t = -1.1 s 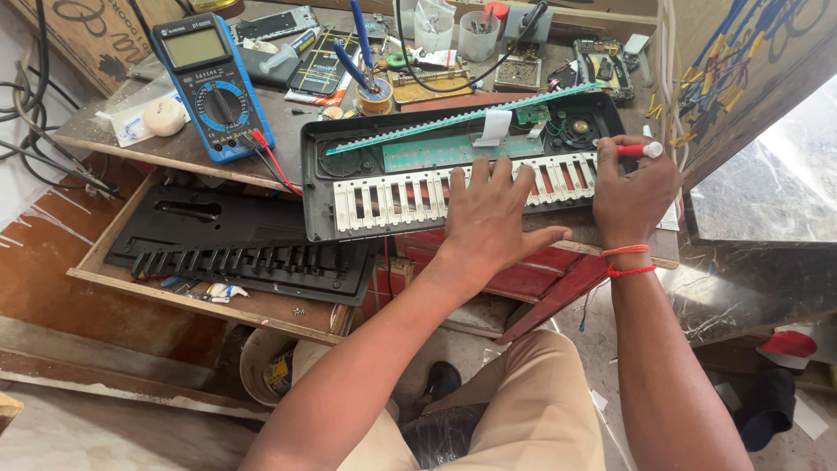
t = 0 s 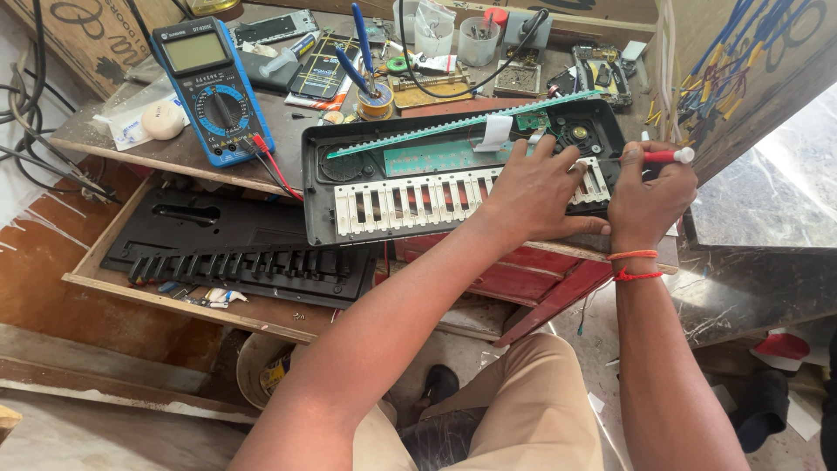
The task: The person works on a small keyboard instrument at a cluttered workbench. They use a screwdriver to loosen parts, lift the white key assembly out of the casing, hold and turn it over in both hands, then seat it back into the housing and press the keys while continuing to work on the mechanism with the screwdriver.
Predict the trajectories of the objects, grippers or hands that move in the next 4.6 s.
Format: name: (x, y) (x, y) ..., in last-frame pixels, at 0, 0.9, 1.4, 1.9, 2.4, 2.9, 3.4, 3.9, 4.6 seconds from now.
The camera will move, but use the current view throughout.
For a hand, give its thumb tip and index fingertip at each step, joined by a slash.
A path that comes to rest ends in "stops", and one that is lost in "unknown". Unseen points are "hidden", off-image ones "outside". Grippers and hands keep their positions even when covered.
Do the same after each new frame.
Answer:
red screwdriver with white cap: (660, 156) (654, 158) (651, 156) (648, 157) (639, 157) (623, 159) stops
left hand: (603, 237)/(567, 178) (602, 239)/(572, 174) (600, 240)/(567, 177) (598, 241)/(571, 176) (596, 240)/(563, 177) (593, 248)/(561, 174) (590, 251)/(561, 180) (593, 251)/(562, 181) (589, 251)/(544, 198)
right hand: (632, 144)/(635, 153) (631, 148)/(633, 154) (621, 148)/(628, 156) (621, 145)/(627, 155) (612, 147)/(618, 155) (594, 148)/(602, 157) stops

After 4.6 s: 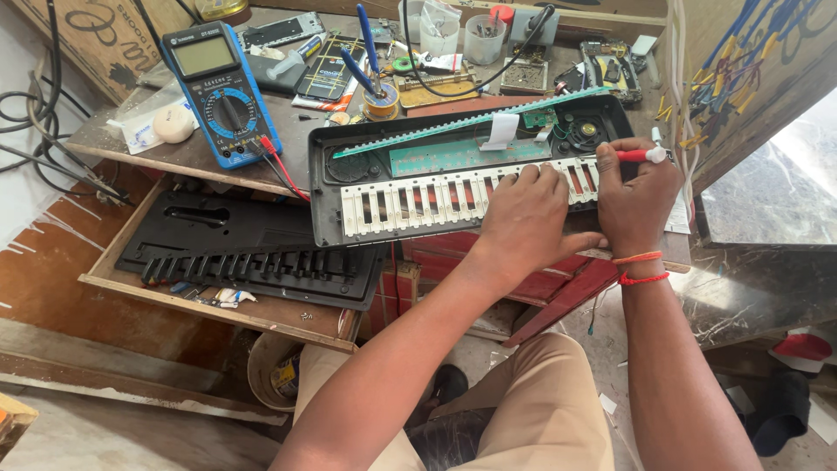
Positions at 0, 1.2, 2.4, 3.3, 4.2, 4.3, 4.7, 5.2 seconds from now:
red screwdriver with white cap: (632, 154) (623, 157) (575, 183) (575, 183) (576, 185) (576, 184) stops
left hand: (598, 250)/(552, 196) (589, 271)/(540, 181) (565, 255)/(514, 193) (554, 262)/(505, 186) (549, 262)/(481, 186) (549, 263)/(482, 187) (547, 258)/(488, 183) (430, 275)/(419, 262)
right hand: (600, 143)/(609, 155) (590, 149)/(595, 154) (557, 182)/(549, 168) (557, 182)/(551, 170) (557, 183)/(551, 171) (557, 182)/(551, 170) (556, 179)/(550, 168) (562, 178)/(556, 167)

